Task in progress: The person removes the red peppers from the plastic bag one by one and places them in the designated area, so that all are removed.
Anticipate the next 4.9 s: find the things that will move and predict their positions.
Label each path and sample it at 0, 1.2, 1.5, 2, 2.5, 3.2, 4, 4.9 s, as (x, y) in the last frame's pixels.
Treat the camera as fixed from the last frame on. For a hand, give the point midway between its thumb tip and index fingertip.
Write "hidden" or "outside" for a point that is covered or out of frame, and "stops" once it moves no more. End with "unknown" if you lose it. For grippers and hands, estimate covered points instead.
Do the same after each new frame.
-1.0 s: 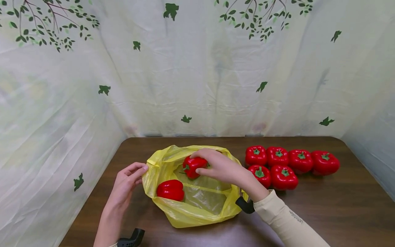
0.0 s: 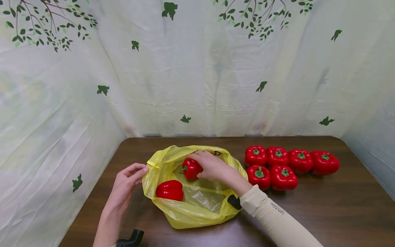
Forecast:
red bell pepper: (193, 168) (193, 175) (196, 175) (203, 174) (220, 173) (261, 171) (304, 175) (319, 181)
right hand: (186, 167) (188, 174) (192, 175) (199, 175) (215, 173) (259, 172) (302, 177) (318, 182)

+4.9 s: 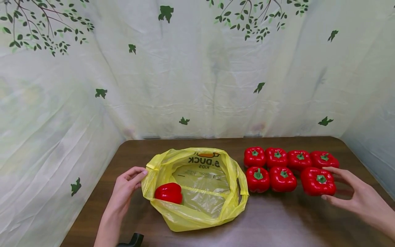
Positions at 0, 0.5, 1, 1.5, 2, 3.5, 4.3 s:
red bell pepper: (318, 182) (313, 183) (310, 181) stops
right hand: (317, 183) (311, 184) (307, 182) (307, 180) (307, 178) (233, 177) (201, 183)

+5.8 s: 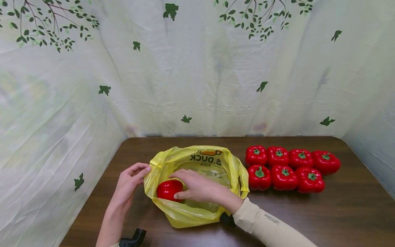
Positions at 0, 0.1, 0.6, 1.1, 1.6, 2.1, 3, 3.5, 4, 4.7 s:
red bell pepper: (170, 191) (170, 191) (170, 191) (178, 186) (188, 181) (194, 180) (209, 178) (219, 174) (234, 172) (261, 173)
right hand: (166, 186) (165, 187) (164, 190) (172, 186) (182, 181) (187, 180) (203, 175) (212, 170) (227, 168) (255, 168)

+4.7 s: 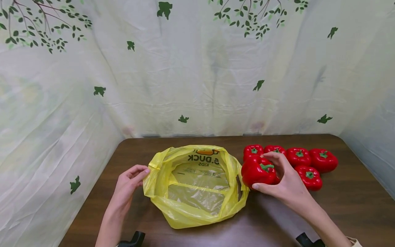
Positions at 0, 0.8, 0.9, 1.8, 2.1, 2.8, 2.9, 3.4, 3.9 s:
red bell pepper: (259, 173) (286, 169) (290, 169) (327, 171) (337, 172) (341, 182) (340, 183) (334, 183) hidden
right hand: (253, 168) (278, 163) (283, 162) (321, 166) (331, 167) (334, 179) (333, 179) (328, 179) unknown

